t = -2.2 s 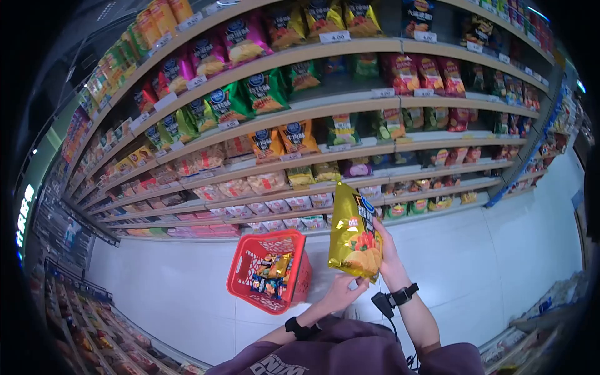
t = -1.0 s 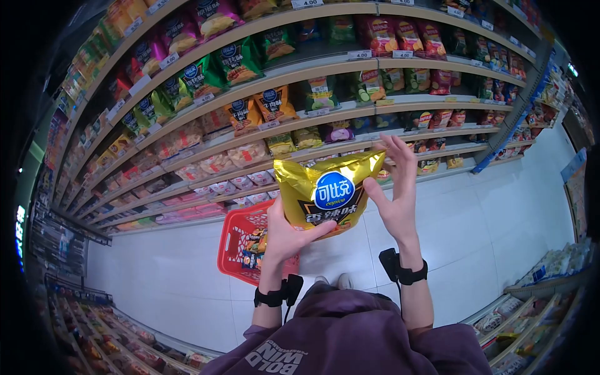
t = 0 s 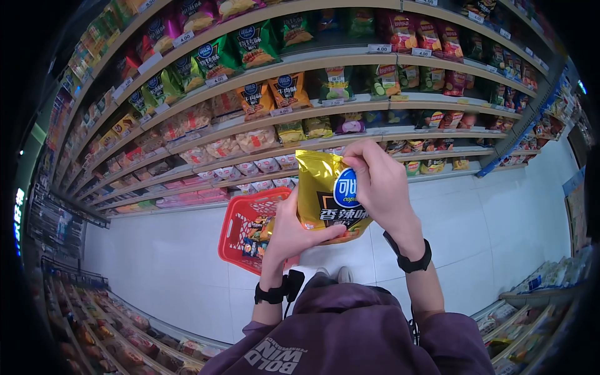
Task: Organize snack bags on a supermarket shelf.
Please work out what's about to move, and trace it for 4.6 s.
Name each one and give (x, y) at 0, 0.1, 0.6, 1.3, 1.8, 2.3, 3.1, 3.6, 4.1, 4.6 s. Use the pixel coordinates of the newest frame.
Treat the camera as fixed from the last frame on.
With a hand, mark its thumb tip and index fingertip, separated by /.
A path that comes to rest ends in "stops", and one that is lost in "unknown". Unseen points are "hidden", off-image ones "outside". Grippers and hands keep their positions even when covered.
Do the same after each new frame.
gold Copico spicy chip bag: (330, 197) (326, 197) (329, 173) (318, 183) (334, 175) (337, 175) (326, 159) (356, 178) (344, 166) (356, 170)
left hand: (344, 229)/(324, 189) (336, 223)/(318, 189) (334, 207)/(312, 169) (318, 213)/(305, 185) (329, 197)/(316, 173) (331, 192)/(323, 174) (334, 195)/(313, 170) (340, 202)/(330, 170) (332, 201)/(316, 163) (317, 193)/(300, 169)
right hand: (348, 161)/(354, 157) (337, 161)/(341, 152) (311, 211)/(352, 160) (338, 190)/(337, 165) (347, 186)/(356, 158) (352, 184)/(358, 158) (335, 211)/(354, 171) (374, 175)/(365, 162) (361, 171)/(363, 152) (364, 187)/(363, 168)

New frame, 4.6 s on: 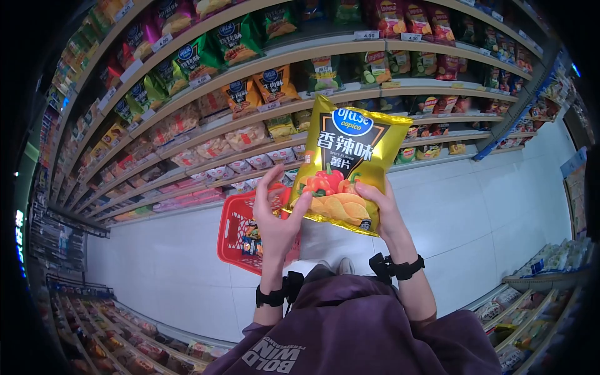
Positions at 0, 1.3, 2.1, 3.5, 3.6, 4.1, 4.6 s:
gold Copico spicy chip bag: (347, 167) (329, 208) (353, 198) outside outside outside outside
left hand: (307, 195)/(287, 170) (332, 232)/(323, 214) (352, 217)/(340, 192) (287, 94)/(289, 93) (287, 94)/(288, 93) (266, 71)/(265, 68) (257, 13)/(244, 1)
right hand: (356, 185)/(355, 163) (333, 232)/(339, 192) (351, 216)/(355, 190) outside outside outside outside

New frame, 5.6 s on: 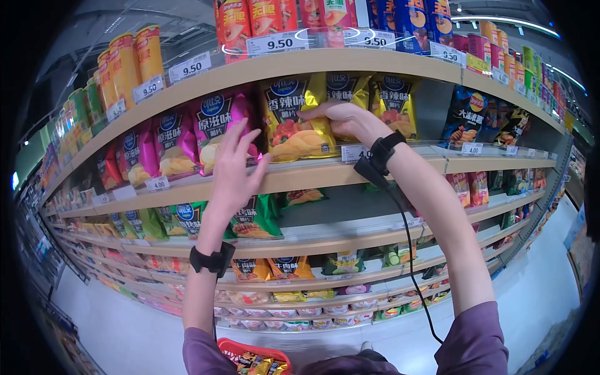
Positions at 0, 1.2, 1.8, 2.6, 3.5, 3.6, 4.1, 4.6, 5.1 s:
red plastic shopping basket: (253, 362) (253, 362) (253, 362) (253, 362) (253, 362) (253, 362) outside outside outside
left hand: (266, 156)/(255, 130) (297, 167)/(291, 138) (307, 168)/(303, 141) (311, 337)/(314, 328) (276, 369)/(275, 367) outside outside outside outside
right hand: (299, 113)/(299, 109) (352, 108)/(362, 111) (335, 117)/(337, 98) (376, 298)/(370, 295) (403, 365)/(397, 364) (402, 365)/(396, 363) (417, 372)/(415, 372) unknown

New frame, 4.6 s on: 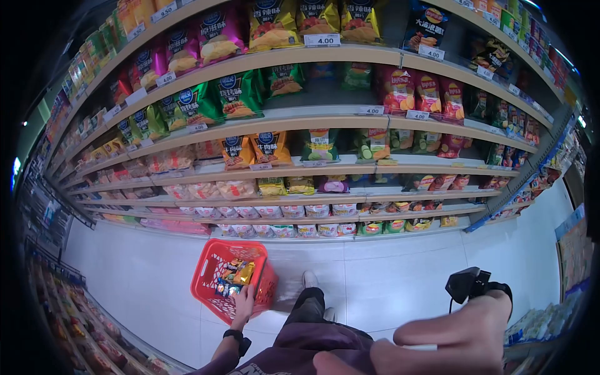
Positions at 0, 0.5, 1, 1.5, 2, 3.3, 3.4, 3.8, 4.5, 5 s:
gold Copico spicy chip bag: (243, 273) (243, 273) (243, 273) (243, 273) (243, 273) (245, 273) (246, 273) (244, 273) (232, 288) (223, 292)
red plastic shopping basket: (232, 279) (224, 284) (199, 280) (171, 271) (177, 260) (219, 258) (220, 258) (217, 256) (221, 274) (226, 284)
left hand: (249, 286)/(251, 289) (261, 290)/(249, 287) (247, 287)/(250, 295) (213, 336)/(215, 341) (212, 309)/(214, 309) (246, 286)/(250, 289) (246, 286)/(249, 289) (242, 283)/(245, 288) (226, 285)/(228, 291) (206, 284)/(209, 291)
right hand: (365, 364)/outside outside (259, 273)/(258, 264) (241, 284)/(246, 279) (244, 276)/(246, 275) (250, 279)/(250, 278) (250, 278)/(250, 277) (249, 278)/(247, 276) (241, 280)/(243, 276) (275, 317)/(276, 310)

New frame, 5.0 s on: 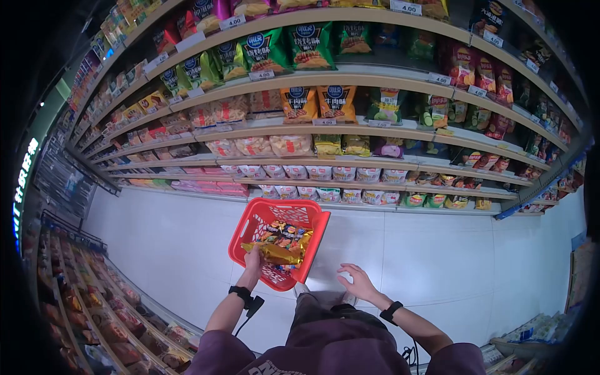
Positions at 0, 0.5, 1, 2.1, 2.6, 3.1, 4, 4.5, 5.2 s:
gold Copico spicy chip bag: (274, 252) (286, 203) (370, 203) (389, 198) (389, 201) (392, 208) (364, 224) (367, 234) (370, 239)
left hand: (256, 243)/(260, 250) (275, 214)/(279, 221) (364, 256)/(362, 262) (360, 233)/(365, 233) (362, 238)/(367, 235) (327, 224)/(332, 210) (368, 250)/(363, 224) (365, 261)/(355, 224) (366, 265)/(357, 230)
right hand: (338, 278)/(338, 270) (335, 253)/(323, 255) (399, 204)/(376, 197) (408, 201)/(404, 191) (410, 203)/(402, 195) (402, 226)/(405, 201) (376, 244)/(391, 201) (412, 217)/(411, 203) (405, 223)/(406, 211)

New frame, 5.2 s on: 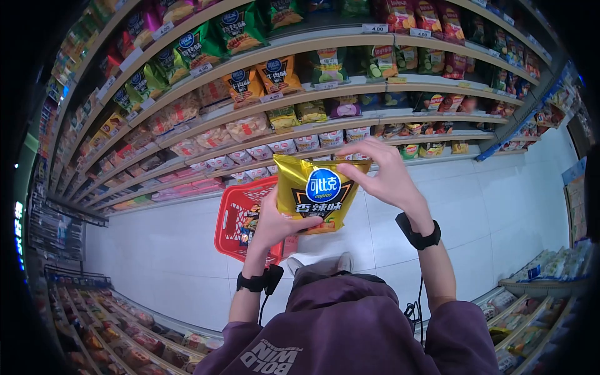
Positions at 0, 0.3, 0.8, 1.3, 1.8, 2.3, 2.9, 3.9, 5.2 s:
gold Copico spicy chip bag: (317, 193) (317, 197) (314, 201) (315, 201) (316, 205) (320, 206) (322, 201) (339, 173) (325, 173)
left hand: (320, 221)/(305, 188) (322, 223)/(308, 186) (318, 226)/(305, 189) (320, 227)/(305, 190) (322, 230)/(308, 195) (328, 217)/(316, 191) (312, 202)/(309, 191) (320, 204)/(318, 190) (326, 201)/(317, 172)
right hand: (343, 168)/(344, 156) (325, 180)/(322, 166) (324, 181)/(317, 174) (320, 179)/(320, 173) (322, 178)/(324, 175) (318, 170)/(322, 142) (333, 212)/(341, 182) (338, 192)/(350, 163) (337, 191)/(344, 154)

